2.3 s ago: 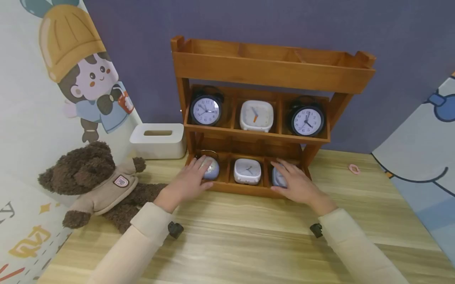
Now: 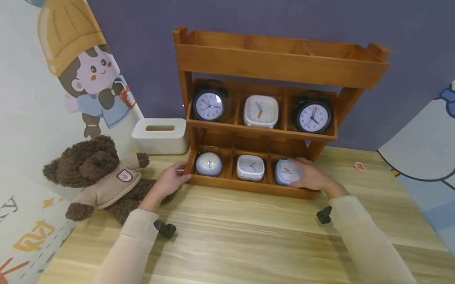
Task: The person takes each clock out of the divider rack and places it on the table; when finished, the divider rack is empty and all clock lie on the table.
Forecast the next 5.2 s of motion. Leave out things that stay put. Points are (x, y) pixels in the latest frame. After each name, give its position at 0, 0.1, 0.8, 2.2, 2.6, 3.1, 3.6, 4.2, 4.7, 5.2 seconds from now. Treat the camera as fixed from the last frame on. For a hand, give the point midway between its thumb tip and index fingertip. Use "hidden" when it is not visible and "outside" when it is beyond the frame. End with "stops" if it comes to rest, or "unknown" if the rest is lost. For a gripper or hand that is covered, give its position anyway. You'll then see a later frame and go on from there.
light blue square clock: (289, 173) (289, 173) (301, 171) (338, 172) (336, 172) (336, 170) (335, 170) (336, 171) (340, 171) (340, 171)
right hand: (292, 173) (292, 173) (304, 171) (342, 172) (340, 171) (339, 171) (340, 171) (336, 169) (300, 166) (270, 164)

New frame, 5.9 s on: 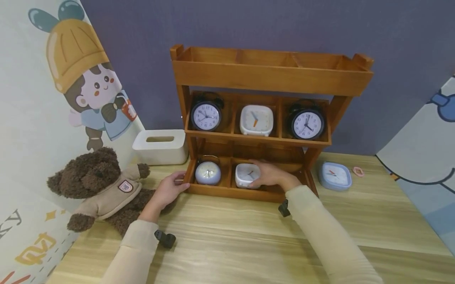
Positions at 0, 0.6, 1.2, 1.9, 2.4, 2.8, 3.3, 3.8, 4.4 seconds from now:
white square clock with thin hands: (248, 176) (247, 176) (247, 175) (257, 171) (280, 177) (304, 182) (340, 191) (344, 200) (342, 200)
right hand: (251, 174) (250, 177) (250, 176) (259, 172) (282, 178) (306, 184) (346, 192) (350, 200) (348, 202)

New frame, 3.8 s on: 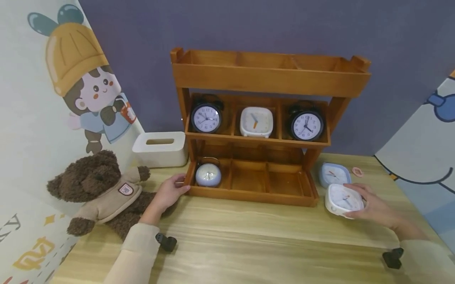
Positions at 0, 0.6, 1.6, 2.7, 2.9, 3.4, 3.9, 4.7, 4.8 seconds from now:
right hand: (350, 200) (348, 202) (349, 204) (311, 184) (294, 181) (250, 171) (221, 170) (206, 171) (206, 172)

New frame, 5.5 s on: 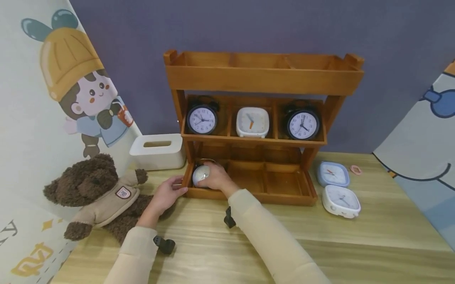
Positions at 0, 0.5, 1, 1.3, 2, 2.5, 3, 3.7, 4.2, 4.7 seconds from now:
round pale blue clock with wire handle: (204, 175) (204, 175) (209, 173) (217, 175) (245, 184) (276, 190) (307, 202) (337, 220) (332, 228) (332, 228)
right hand: (201, 175) (202, 173) (207, 169) (214, 171) (243, 180) (275, 186) (306, 197) (340, 216) (333, 225) (333, 225)

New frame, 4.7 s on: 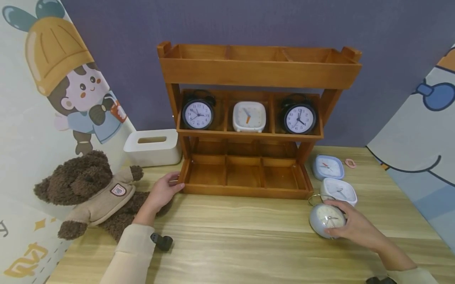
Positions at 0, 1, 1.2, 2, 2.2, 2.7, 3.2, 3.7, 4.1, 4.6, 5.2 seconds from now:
black twin-bell alarm clock: (299, 119) (299, 119) (299, 119) (299, 119) (299, 119) (298, 119) (297, 119) (301, 114) (302, 119) (303, 135) (296, 168)
right hand: (328, 217) (327, 211) (322, 195) (301, 130) (299, 123) (298, 115) (298, 114) (302, 111) (304, 114) (304, 132) (295, 167)

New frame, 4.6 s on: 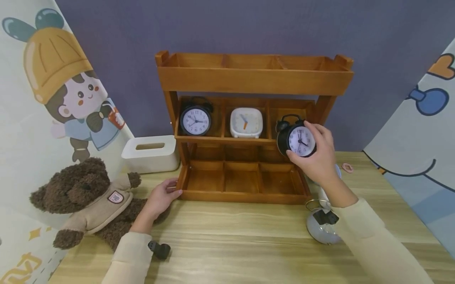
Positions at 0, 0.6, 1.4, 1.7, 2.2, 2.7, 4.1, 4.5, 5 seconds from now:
black twin-bell alarm clock: (299, 140) (293, 173) (281, 218) (281, 222) stops
right hand: (300, 137) (292, 172) (278, 219) (277, 224) (279, 224) (279, 222) (263, 183) (251, 141) (244, 122)

